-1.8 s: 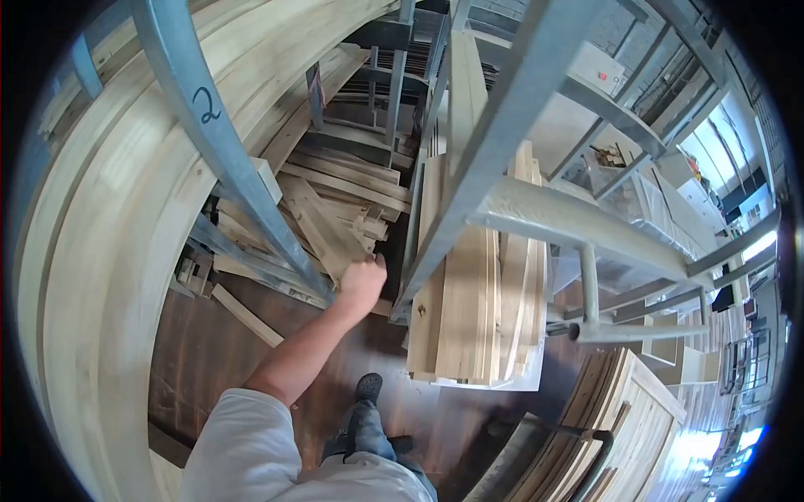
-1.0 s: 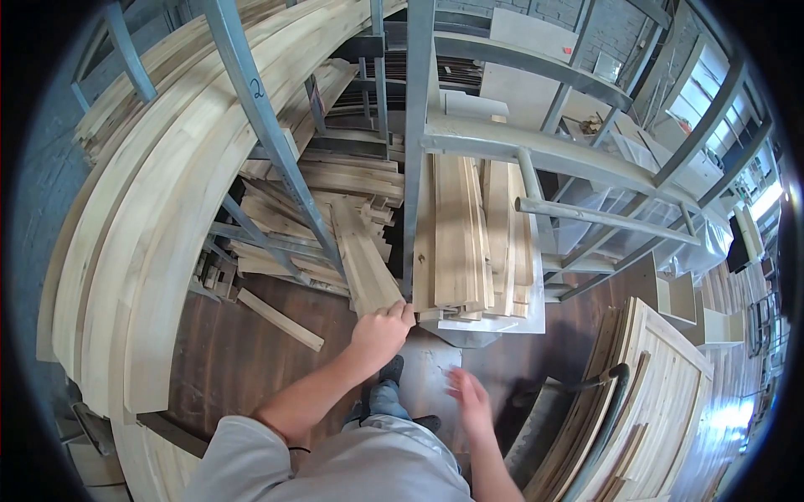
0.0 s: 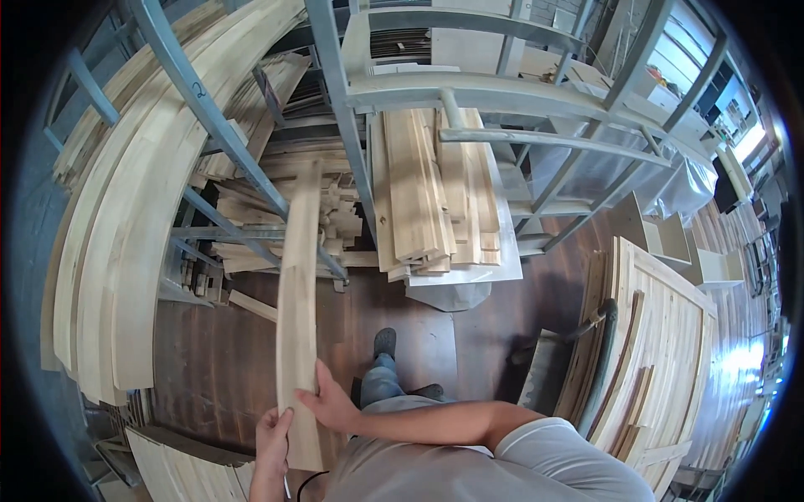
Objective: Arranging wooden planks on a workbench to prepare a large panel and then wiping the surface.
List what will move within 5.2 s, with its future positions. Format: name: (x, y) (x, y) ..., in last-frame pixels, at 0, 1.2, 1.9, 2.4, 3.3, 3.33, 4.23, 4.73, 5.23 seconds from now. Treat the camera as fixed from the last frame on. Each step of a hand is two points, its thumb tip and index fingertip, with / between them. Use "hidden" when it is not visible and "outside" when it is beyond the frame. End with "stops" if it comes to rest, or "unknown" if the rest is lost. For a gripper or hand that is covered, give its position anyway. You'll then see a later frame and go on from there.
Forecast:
long pale wooden plank: (298, 307) (372, 188) (369, 69) (360, 80) hidden hidden hidden hidden hidden
short wooden planks: (624, 360) (624, 360) (624, 360) (624, 360) (619, 410) (613, 412) (615, 399) (607, 501) outside
left hand: (295, 416)/(295, 410) (315, 328)/(330, 338) (360, 97)/(361, 107) (361, 286)/(357, 297) (579, 461)/(596, 449) (575, 461)/(590, 450) (564, 456)/(570, 449) (603, 447)/(595, 430) outside
right hand: (301, 389)/(307, 361) (495, 270)/(489, 251) (487, 401)/(484, 391) (476, 417)/(479, 407) (590, 486)/(586, 488) (585, 484)/(578, 489) (602, 470)/(601, 469) outside outside

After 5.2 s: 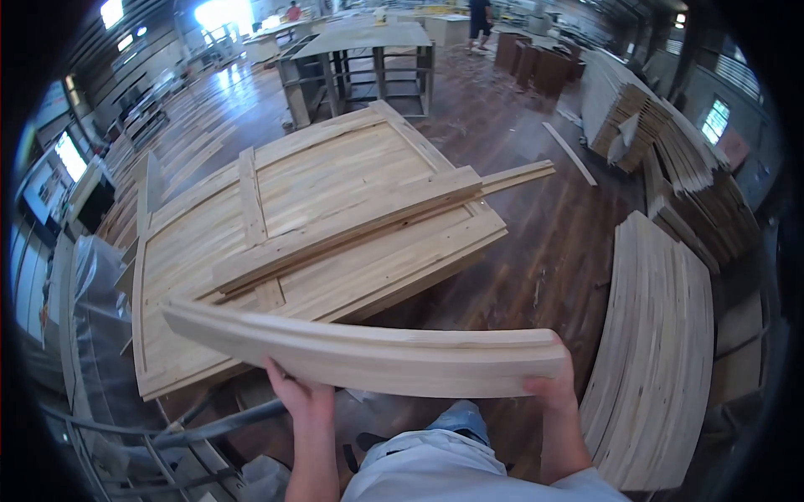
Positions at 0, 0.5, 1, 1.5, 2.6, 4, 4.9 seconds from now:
short wooden planks: (364, 358) (460, 259) (393, 197) (366, 209) hidden hidden hidden
bundle of long wooden planks: (364, 226) (364, 226) (364, 226) (364, 226) (392, 283) (506, 254) (502, 153)
left hand: (267, 358)/(285, 333) (437, 267)/(440, 270) (374, 217)/(380, 220) (367, 247)/(373, 252) (348, 261)/(350, 250) (526, 173)/(534, 172) (514, 85)/(521, 88)
right hand: (519, 392)/(525, 341) (600, 281)/(587, 272) (502, 177)/(495, 180) (466, 183)/(469, 166) (406, 208)/(418, 220) (575, 178)/(572, 197) (557, 107)/(554, 120)

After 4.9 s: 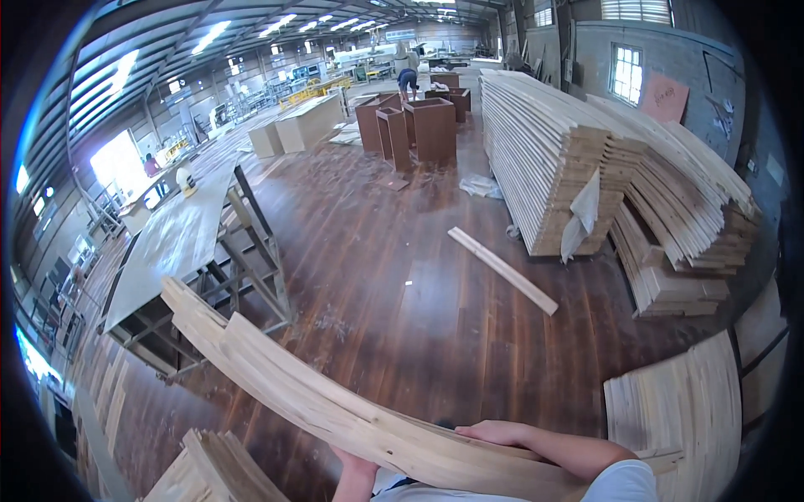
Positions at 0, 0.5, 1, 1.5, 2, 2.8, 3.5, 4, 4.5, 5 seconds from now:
bundle of long wooden planks: (389, 439) (362, 253) (354, 169) (338, 138) (321, 126) (285, 122) (259, 123) (240, 128) (228, 131) (215, 135)
left hand: (328, 424)/(352, 404) (322, 281)/(339, 268) (323, 188)/(336, 185) (320, 154)/(329, 151) (305, 140)/(311, 140) (275, 136)/(278, 136) (251, 133)/(253, 133) (234, 137)/(236, 137) (222, 138)/(224, 138) (210, 144)/(212, 143)
right hand: (457, 430)/(458, 441) (412, 269)/(418, 289) (386, 187)/(391, 203) (368, 156)/(372, 165) (339, 135)/(343, 144) (302, 128)/(305, 133) (272, 129)/(276, 134) (251, 132)/(254, 136) (238, 135)/(241, 139) (224, 138)/(227, 141)

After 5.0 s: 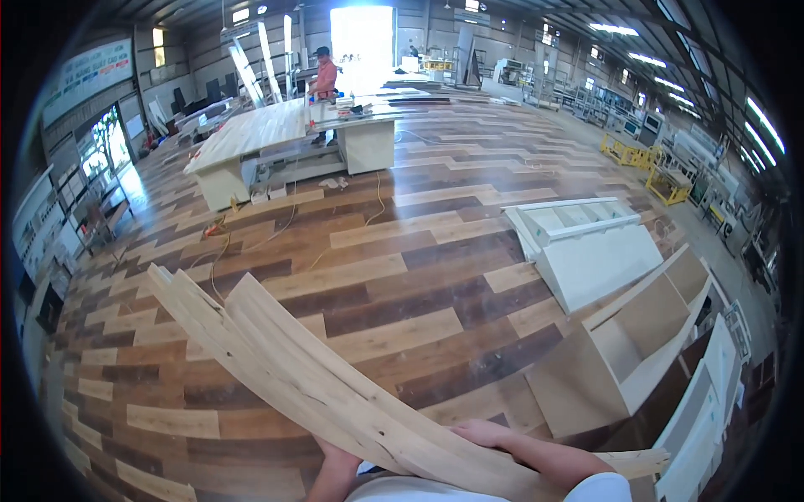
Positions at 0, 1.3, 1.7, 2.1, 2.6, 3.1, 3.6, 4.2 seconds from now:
bundle of long wooden planks: (377, 424) (395, 130) (401, 114) (400, 106) (403, 104) (398, 108) (396, 112) (396, 115)
left hand: (311, 413)/(338, 393) (380, 133)/(391, 132) (390, 122)/(399, 121) (392, 111)/(401, 113) (396, 107)/(403, 109) (391, 110)/(397, 112) (389, 114)/(395, 116) (387, 118)/(391, 120)
right hand: (444, 432)/(445, 438) (424, 162)/(424, 169) (426, 140)/(427, 145) (423, 130)/(423, 135) (424, 126)/(425, 130) (418, 128)/(419, 132) (417, 132)/(417, 136) (415, 136)/(416, 139)

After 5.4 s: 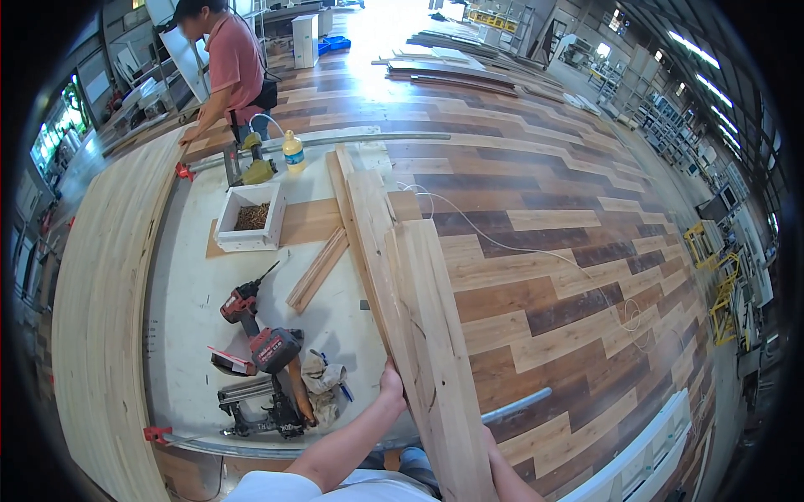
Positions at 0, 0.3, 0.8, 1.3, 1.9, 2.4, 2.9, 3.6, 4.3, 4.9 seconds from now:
bundle of long wooden planks: (425, 341) (425, 347) (437, 399) stops
left hand: (390, 354)/(409, 355) (391, 360)/(403, 363) (482, 490)/(485, 477) unknown
right hand: (466, 424)/(459, 425) (467, 423)/(459, 425) (536, 417)/(530, 425) (713, 404)/(712, 407) unknown

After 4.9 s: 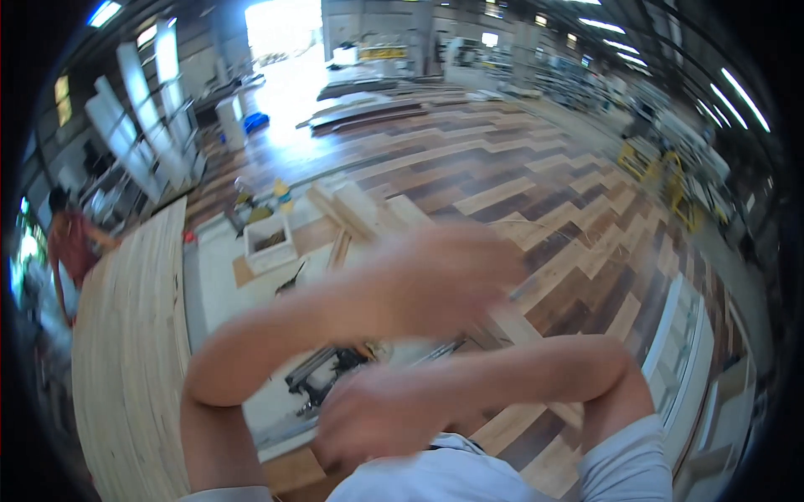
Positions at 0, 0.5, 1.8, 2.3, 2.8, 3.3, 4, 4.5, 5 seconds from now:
bundle of long wooden planks: (383, 220) (383, 220) (421, 250) (417, 253) (404, 266) (405, 281) (404, 289) (396, 282) (402, 281)
right hand: (377, 469)/(361, 467) (604, 187)/(604, 183) (480, 289)/(468, 297) (468, 296)/(458, 293) (446, 308)/(438, 297) (428, 311)/(426, 299) (437, 307)/(441, 288) (435, 315)/(437, 301) (448, 310)/(450, 300)

